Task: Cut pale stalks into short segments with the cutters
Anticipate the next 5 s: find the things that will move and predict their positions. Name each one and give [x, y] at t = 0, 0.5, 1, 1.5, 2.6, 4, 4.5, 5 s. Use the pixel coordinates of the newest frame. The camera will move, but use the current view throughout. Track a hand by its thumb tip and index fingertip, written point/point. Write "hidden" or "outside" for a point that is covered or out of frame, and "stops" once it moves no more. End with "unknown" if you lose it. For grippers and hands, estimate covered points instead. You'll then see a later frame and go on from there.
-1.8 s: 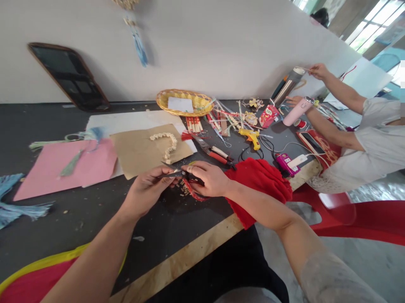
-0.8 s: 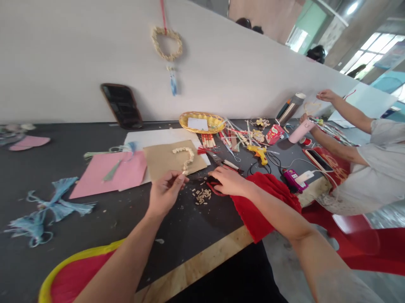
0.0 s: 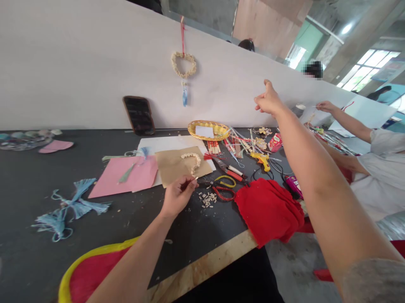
left hand: [196, 181]/[197, 185] [198, 181]/[197, 185] [197, 181]/[196, 185] [194, 180]/[195, 184] [194, 180]/[193, 181] [190, 181]/[187, 182] [192, 181]/[189, 182] [193, 181]/[191, 182]
right hand: [255, 101]/[263, 81] [257, 106]/[268, 84] [244, 92]/[244, 73] [201, 107]/[196, 86] [234, 166]/[229, 166] [230, 173]/[224, 172] [226, 175]/[220, 175] [225, 176]/[219, 176]

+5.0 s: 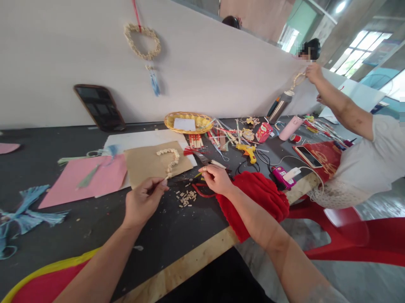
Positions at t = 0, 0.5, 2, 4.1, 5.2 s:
steel cutters with red, black and white handles: [208, 162] [208, 162] [208, 162] [223, 154] [192, 173]
short pale stalk piece: [166, 179] [167, 179] [168, 178] [167, 178] [155, 173]
left hand: [166, 182]/[165, 183] [167, 182]/[166, 184] [167, 182]/[168, 182] [170, 180]/[170, 186] [157, 175]/[159, 178]
right hand: [204, 173]/[198, 173] [203, 174]/[197, 174] [203, 174]/[198, 175] [217, 156]/[220, 156] [206, 181]/[197, 179]

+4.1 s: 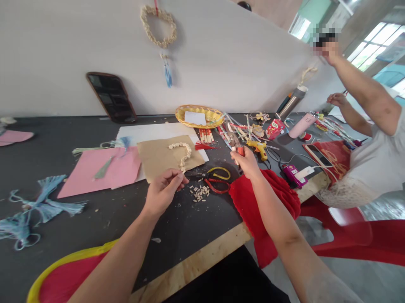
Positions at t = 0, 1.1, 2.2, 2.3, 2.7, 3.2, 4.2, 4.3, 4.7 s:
steel cutters with red, black and white handles: [236, 149] [205, 167] [197, 173] [197, 173] [197, 176] stops
short pale stalk piece: [183, 172] [172, 166] [171, 169] [170, 168] [174, 169] stops
left hand: [186, 174]/[185, 179] [175, 168]/[175, 171] [177, 169]/[178, 175] [176, 169]/[178, 175] [180, 170]/[179, 176] [180, 171]/[178, 178] [179, 173]/[176, 175] [178, 173]/[175, 174] [179, 175]/[177, 178]
right hand: [230, 152]/[233, 152] [219, 176]/[209, 174] [212, 180]/[206, 179] [213, 181]/[204, 176] [211, 182]/[201, 168] [212, 181]/[200, 171] [210, 182]/[203, 176] [210, 182]/[204, 178] [212, 183]/[204, 181]

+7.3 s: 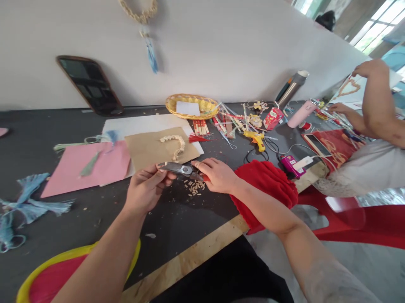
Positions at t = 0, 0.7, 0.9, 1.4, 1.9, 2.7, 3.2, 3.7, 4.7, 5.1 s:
scissors with red and yellow loop handles: hidden [210, 173] [210, 173] [210, 173] [210, 173] [210, 173] [210, 173] [210, 173] [213, 155] [209, 161]
steel cutters with red, black and white handles: [188, 171] [192, 167] [204, 149] [214, 150] [218, 155] stops
short pale stalk piece: [165, 164] [156, 162] [155, 159] [172, 166] [190, 174] [192, 174] [192, 173] [181, 171] [163, 163] [169, 164]
left hand: [172, 171]/[169, 172] [166, 167]/[158, 173] [163, 163]/[157, 167] [175, 171]/[171, 170] [187, 181]/[191, 180] [188, 180]/[193, 179] [188, 180]/[192, 180] [179, 173]/[181, 172] [163, 167]/[162, 166] [168, 167]/[166, 163]
right hand: [205, 177]/[190, 164] [207, 171]/[195, 156] [210, 161]/[209, 142] [213, 159]/[217, 146] [195, 179]/[190, 176] [195, 178]/[195, 179] [195, 179]/[193, 179] [211, 159]/[205, 158] [212, 158]/[210, 148] [197, 173]/[197, 155]

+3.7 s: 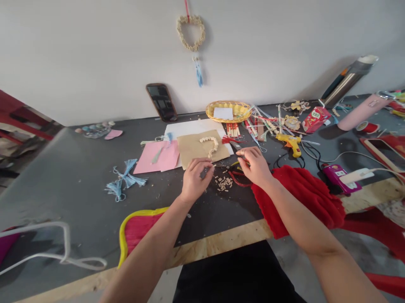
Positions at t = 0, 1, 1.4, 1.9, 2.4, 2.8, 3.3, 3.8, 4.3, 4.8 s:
scissors with red and yellow loop handles: [235, 172] [242, 154] [237, 160] [230, 169] [226, 169] [225, 171] [223, 172] [222, 173] stops
short pale stalk piece: [214, 166] [201, 157] [205, 159] [207, 160] [211, 163] [213, 164] [214, 165] stops
left hand: [212, 167]/[213, 167] [200, 161]/[200, 160] [204, 161]/[203, 158] [207, 163]/[205, 160] [215, 166]/[212, 166] [214, 166]/[215, 167] [215, 167]/[215, 168] [215, 168]/[215, 169] [216, 170]/[214, 170] [215, 171]/[214, 173]
right hand: [240, 158]/[234, 156] [240, 158]/[239, 148] [227, 170]/[227, 153] [224, 177]/[221, 161] [226, 178]/[220, 163] [227, 177]/[220, 163] [226, 178]/[220, 165] [225, 178]/[219, 166] [224, 179]/[219, 166] [222, 182]/[218, 167]

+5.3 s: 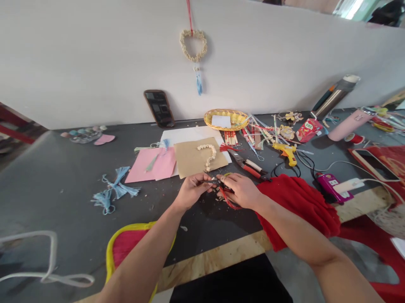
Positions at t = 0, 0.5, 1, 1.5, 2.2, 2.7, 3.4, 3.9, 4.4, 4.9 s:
scissors with red and yellow loop handles: [222, 188] [223, 187] [223, 188] [223, 186] [224, 187] [224, 185] [232, 173] [225, 184] stops
short pale stalk piece: [213, 178] [213, 179] [213, 180] [214, 179] [214, 177] [214, 178] [206, 172] [214, 177] stops
left hand: [216, 183]/[213, 184] [215, 183]/[214, 184] [216, 184]/[213, 185] [217, 183]/[215, 184] [215, 181]/[215, 181] [216, 182]/[215, 182] [206, 173]/[200, 157] [214, 181]/[214, 176] [216, 182]/[215, 182] [216, 182]/[215, 182]
right hand: [220, 192]/[215, 177] [221, 190]/[215, 176] [221, 192]/[216, 177] [221, 191]/[217, 175] [221, 191]/[217, 177] [222, 190]/[218, 175] [226, 180]/[226, 167] [222, 187]/[219, 175] stops

